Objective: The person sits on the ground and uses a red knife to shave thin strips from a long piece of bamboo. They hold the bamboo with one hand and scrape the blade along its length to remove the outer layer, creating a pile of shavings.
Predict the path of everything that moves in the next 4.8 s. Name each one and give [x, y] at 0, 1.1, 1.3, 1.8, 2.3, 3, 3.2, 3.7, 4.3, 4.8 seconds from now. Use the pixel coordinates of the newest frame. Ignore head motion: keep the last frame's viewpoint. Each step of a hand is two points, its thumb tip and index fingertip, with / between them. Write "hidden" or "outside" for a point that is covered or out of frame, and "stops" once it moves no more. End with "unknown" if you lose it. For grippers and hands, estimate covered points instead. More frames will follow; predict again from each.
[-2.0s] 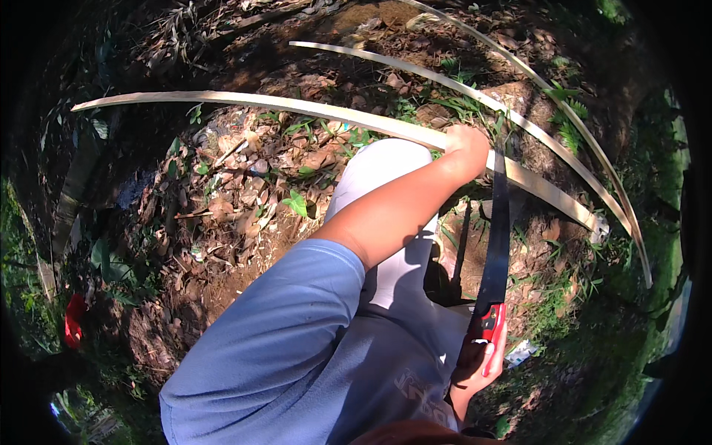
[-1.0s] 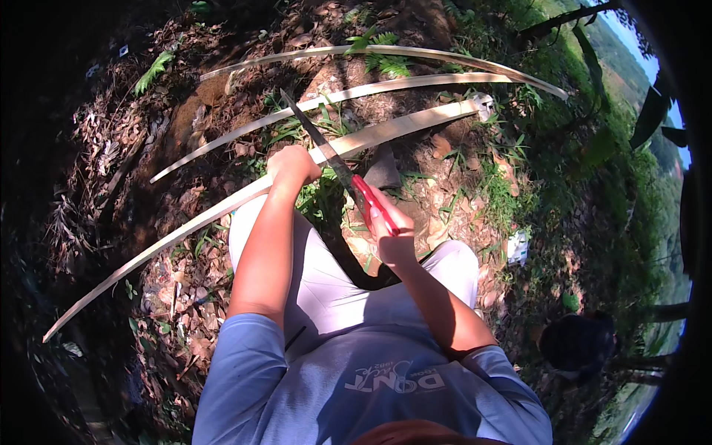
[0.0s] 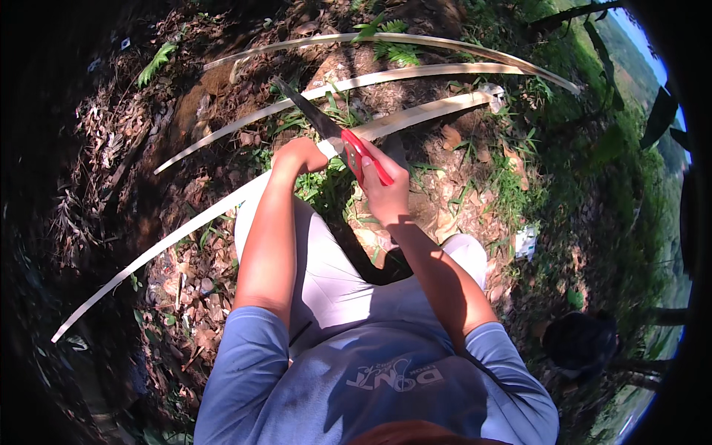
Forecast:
red-handled hand saw: [332, 131] [333, 140] [327, 134] [396, 219] [335, 135] [399, 240] [399, 241] [418, 242] [419, 224] [417, 220]
long pale bamboo strip: [260, 184] [261, 182] [257, 183] [263, 184] [266, 180] [255, 181] [242, 179] [262, 162] [263, 162] [274, 157]
left hand: [317, 162]/[308, 161] [315, 163]/[311, 160] [311, 164]/[306, 160] [311, 167]/[310, 167] [313, 164]/[310, 162] [313, 164]/[302, 162] [306, 161]/[297, 157] [314, 160]/[298, 153] [331, 149]/[320, 138] [332, 155]/[326, 140]
right hand: [364, 159]/[363, 142] [367, 173]/[367, 153] [354, 168]/[356, 149] [441, 271]/[436, 246] [368, 170]/[367, 153] [428, 291]/[431, 268] [419, 290]/[421, 266] [437, 290]/[440, 264] [443, 273]/[446, 246] [450, 262]/[450, 241]

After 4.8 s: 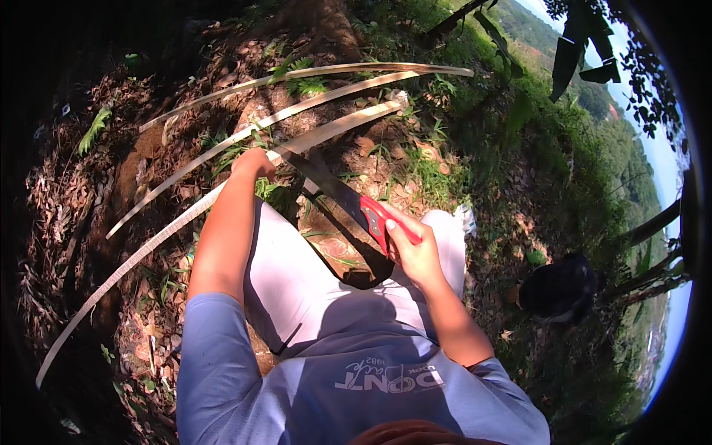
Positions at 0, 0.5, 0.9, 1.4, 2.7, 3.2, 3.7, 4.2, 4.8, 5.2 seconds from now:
red-handled hand saw: [347, 200] [348, 194] [348, 193] [352, 203] [530, 191] [468, 216] [386, 176] [304, 177] [328, 199] [351, 204]
long pale bamboo strip: [219, 191] [234, 185] [236, 188] [218, 197] [192, 183] [239, 189] [264, 221] [264, 227] [261, 235] [260, 236]
left hand: [268, 180]/[261, 169] [270, 169]/[269, 166] [272, 169]/[272, 167] [265, 178]/[261, 176] [207, 165]/[198, 161] [256, 188]/[247, 189] [286, 212]/[276, 211] [284, 217]/[277, 217] stops
right hand: [386, 224]/[381, 212] [395, 212]/[388, 199] [394, 212]/[388, 198] [398, 222]/[391, 209] [559, 230]/[551, 211] [484, 247]/[485, 237] [425, 207]/[420, 191] [332, 197]/[328, 184] [364, 226]/[355, 210] [392, 229]/[381, 211]

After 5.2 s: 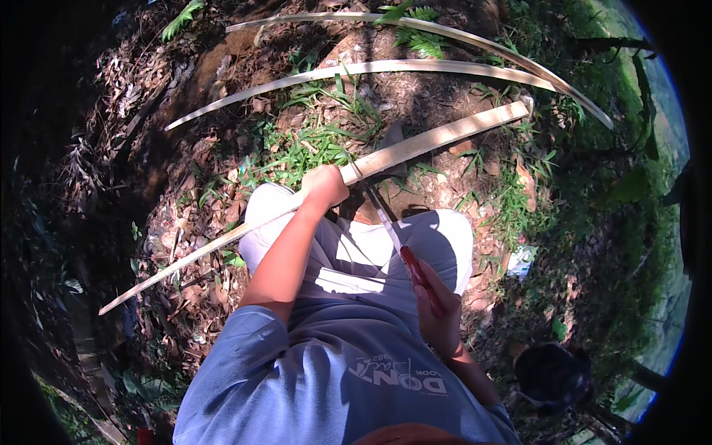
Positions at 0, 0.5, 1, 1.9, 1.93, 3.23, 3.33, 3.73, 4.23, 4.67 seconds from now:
red-handled hand saw: [393, 234] [349, 150] [392, 239] [377, 205] [380, 213] [382, 227] [390, 249] [389, 247] [400, 247] [402, 234]
right hand: [417, 286]/[420, 258] [359, 185]/[363, 165] [413, 289]/[418, 264] [397, 248]/[401, 228] [402, 258]/[406, 237] [397, 276]/[401, 253] [409, 300]/[414, 275] [413, 300]/[417, 276] [423, 307]/[429, 278] [438, 291]/[439, 262]

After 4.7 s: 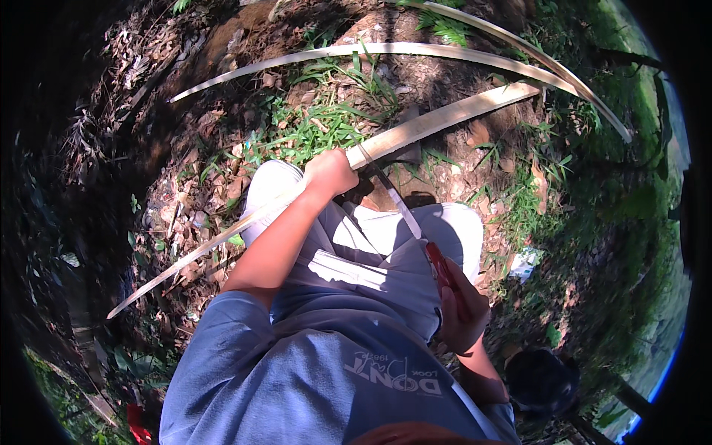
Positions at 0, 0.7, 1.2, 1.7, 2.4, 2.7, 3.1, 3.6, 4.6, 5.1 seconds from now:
red-handled hand saw: [414, 226] [345, 119] [398, 212] [407, 223] [345, 123] [363, 154] [404, 238] [376, 177] [395, 228] [394, 213]
right hand: [446, 290]/[450, 259] [360, 152]/[363, 133] [425, 265]/[428, 240] [433, 275]/[436, 248] [356, 161]/[359, 139] [381, 197]/[383, 176] [432, 299]/[436, 273] [395, 227]/[400, 205] [417, 283]/[423, 258] [417, 259]/[421, 235]

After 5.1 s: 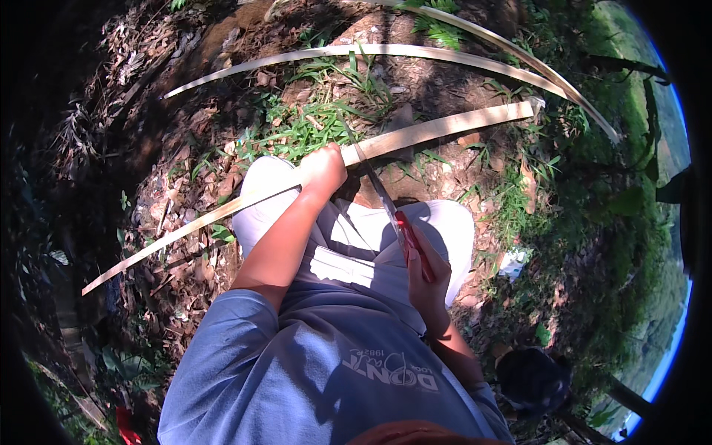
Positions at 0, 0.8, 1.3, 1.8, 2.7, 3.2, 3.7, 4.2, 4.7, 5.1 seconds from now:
red-handled hand saw: [389, 206] [344, 114] [391, 219] [396, 218] [346, 123] [395, 230] [390, 208] [350, 124] [351, 132] [392, 229]
right hand: [412, 251]/[416, 227] [355, 148]/[361, 129] [412, 271]/[417, 247] [417, 268]/[421, 244] [361, 156]/[365, 139] [419, 281]/[421, 258] [414, 255]/[417, 232] [362, 155]/[365, 139] [364, 165]/[369, 146] [413, 281]/[417, 258]

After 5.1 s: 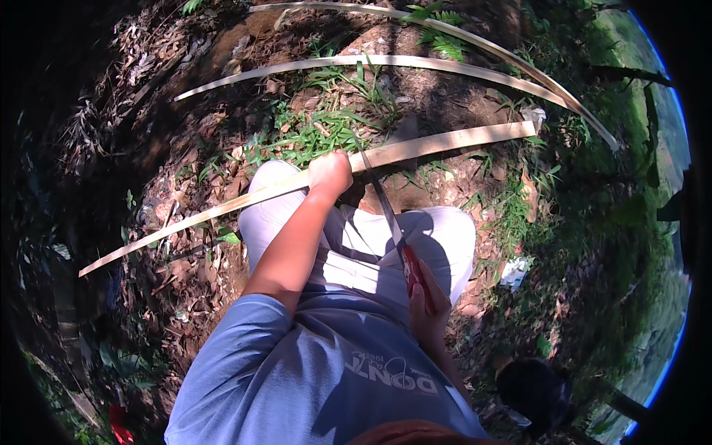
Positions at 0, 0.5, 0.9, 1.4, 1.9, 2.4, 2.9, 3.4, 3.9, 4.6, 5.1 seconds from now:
red-handled hand saw: [396, 231] [400, 223] [364, 144] [361, 154] [400, 248] [376, 191] [351, 129] [383, 205] [403, 247] [382, 193] [364, 154]
long pale bamboo strip: [304, 179] [303, 180] [302, 181] [298, 175] [302, 180] [300, 182] [298, 179] [299, 182] [291, 190] [288, 189] [284, 186]
left hand: [339, 167]/[339, 165] [338, 168]/[337, 165] [340, 166]/[338, 165] [338, 166]/[336, 161] [338, 170]/[337, 168] [336, 168]/[336, 167] [335, 169]/[333, 166] [334, 178]/[333, 173] [337, 184]/[335, 183] [337, 182]/[333, 182] [335, 181]/[329, 179]
right hand: [416, 283]/[420, 260] [423, 274]/[426, 250] [375, 173]/[379, 155] [378, 190]/[384, 171] [421, 301]/[426, 277] [392, 239]/[396, 218] [359, 161]/[365, 143] [399, 253]/[402, 232] [429, 302]/[433, 279] [400, 235]/[404, 214] [375, 189]/[380, 170]

